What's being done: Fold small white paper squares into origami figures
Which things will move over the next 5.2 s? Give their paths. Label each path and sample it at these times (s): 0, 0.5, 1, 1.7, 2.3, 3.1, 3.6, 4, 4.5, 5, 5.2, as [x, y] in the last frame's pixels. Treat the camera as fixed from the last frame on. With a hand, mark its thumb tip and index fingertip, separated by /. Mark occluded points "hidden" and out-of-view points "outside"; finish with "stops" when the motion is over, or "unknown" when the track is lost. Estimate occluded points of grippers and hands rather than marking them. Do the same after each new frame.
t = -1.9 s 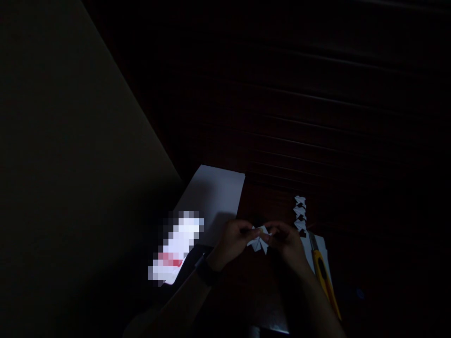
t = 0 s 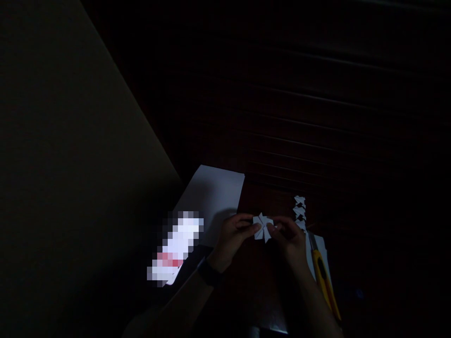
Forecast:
white folded origami paper: [263, 227] [262, 236] [261, 234] [263, 235] [257, 223] [258, 226] [264, 227] [263, 226] [261, 230] [261, 229] [258, 226]
left hand: [260, 225]/[257, 217] [263, 233]/[258, 221] [262, 229]/[259, 231] [263, 226]/[263, 226] [252, 217]/[254, 221] [254, 220]/[255, 214] [264, 235]/[265, 219] [258, 225]/[260, 220] [258, 224]/[259, 224] [264, 234]/[262, 222] [261, 229]/[259, 223]

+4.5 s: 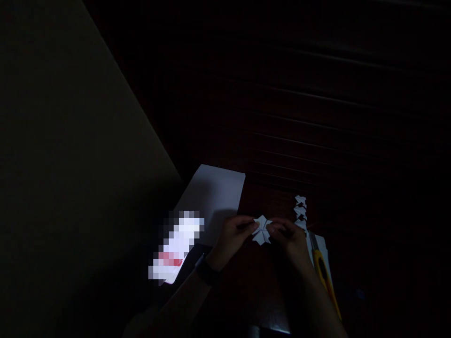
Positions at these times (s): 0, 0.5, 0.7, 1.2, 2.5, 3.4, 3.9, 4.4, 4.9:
white folded origami paper: [261, 230] [262, 229] [259, 225] [258, 224] [263, 227] [263, 223] [260, 218] [261, 224] [260, 226]
left hand: [258, 224]/[259, 223] [265, 233]/[263, 222] [261, 229]/[260, 222] [260, 227]/[257, 219] [262, 228]/[262, 221] [263, 232]/[262, 214] [258, 227]/[260, 221] [259, 235]/[262, 228] [258, 237]/[259, 233]
right hand: [271, 226]/[270, 221] [272, 226]/[273, 216] [270, 228]/[273, 216] [268, 230]/[270, 224] [268, 229]/[267, 224] [272, 228]/[268, 221] [269, 229]/[268, 219] [268, 235]/[266, 227] [266, 238]/[265, 230]

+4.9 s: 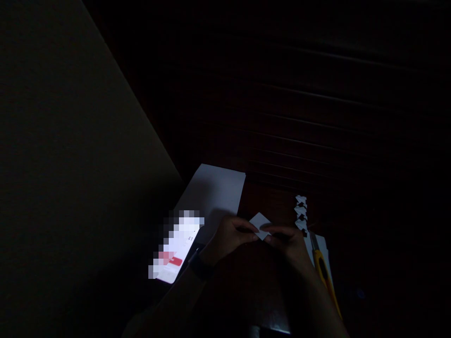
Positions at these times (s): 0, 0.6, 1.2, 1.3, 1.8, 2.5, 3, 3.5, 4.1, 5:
left hand: [258, 237]/[259, 233] [259, 237]/[258, 232] [260, 239]/[259, 235] [260, 239]/[258, 235] [262, 238]/[260, 235] [261, 227]/[258, 226] [261, 228]/[258, 225] [262, 229]/[258, 226] [263, 231]/[250, 219] [257, 222]/[254, 221]
right hand: [266, 237]/[265, 230] [266, 240]/[265, 233] [265, 240]/[265, 235] [265, 241]/[266, 236] [265, 238]/[266, 236] [267, 228]/[267, 228] [268, 227]/[271, 228] [269, 228]/[275, 230] [269, 229]/[277, 231] [267, 228]/[276, 227]

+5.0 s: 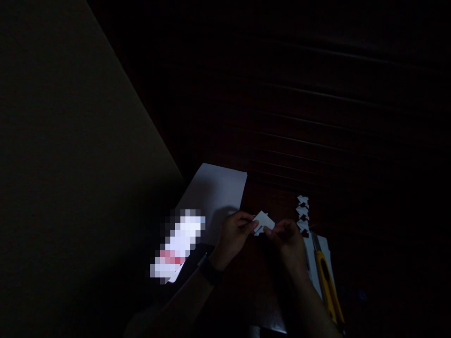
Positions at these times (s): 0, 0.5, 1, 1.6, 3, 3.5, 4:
white folded origami paper: [264, 223] [264, 224] [266, 226] [268, 228] [270, 230] [264, 225] [266, 226]
left hand: [258, 222]/[256, 220] [259, 223]/[259, 225] [261, 225]/[261, 226] [261, 228]/[262, 230] [264, 229]/[264, 228] [261, 225]/[260, 227] [265, 234]/[263, 226]
right hand: [268, 228]/[278, 228] [266, 229]/[278, 229] [268, 230]/[280, 232] [264, 233]/[274, 216] [263, 236]/[271, 223] [269, 232]/[274, 220] [269, 233]/[276, 218]

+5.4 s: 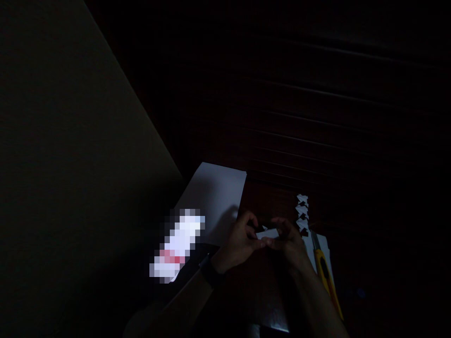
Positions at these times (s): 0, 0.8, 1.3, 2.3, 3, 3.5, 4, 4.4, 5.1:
white folded origami paper: [267, 234] [267, 232] [267, 234] [261, 232] [261, 236] [257, 268] [256, 259] [258, 229] [265, 230]
left hand: [269, 241]/[258, 228] [268, 239]/[258, 228] [266, 241]/[260, 228] [267, 233]/[265, 237] [267, 240]/[264, 242] [263, 272]/[261, 259] [253, 261]/[253, 268] [255, 227]/[256, 230] [264, 222]/[266, 228]
right hand: [266, 239]/[273, 222] [265, 238]/[271, 222] [266, 235]/[271, 220] [269, 227]/[269, 224] [268, 232]/[267, 230] [268, 264]/[266, 260] [267, 252]/[265, 247] [265, 249]/[262, 231] [265, 243]/[261, 233]

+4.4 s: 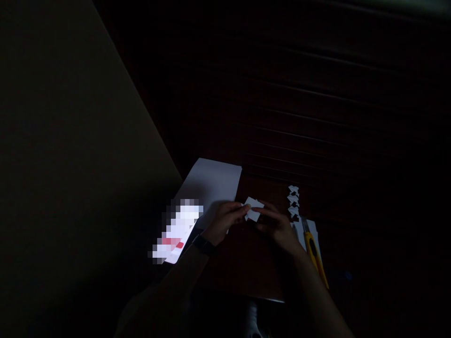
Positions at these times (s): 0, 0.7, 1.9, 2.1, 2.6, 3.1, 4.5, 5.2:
left hand: [250, 207]/[251, 212] [258, 204]/[260, 210] [255, 203]/[255, 210] [260, 214]/[256, 212] [256, 207]/[258, 196] [255, 206]/[255, 204] [255, 208]/[254, 208] [254, 208]/[251, 205]
right hand: [259, 226]/[257, 210] [259, 222]/[256, 213] [259, 222]/[257, 215] [260, 221]/[257, 216] [263, 216]/[262, 211] [262, 218]/[262, 214] [261, 212]/[261, 212] [262, 209]/[263, 210]

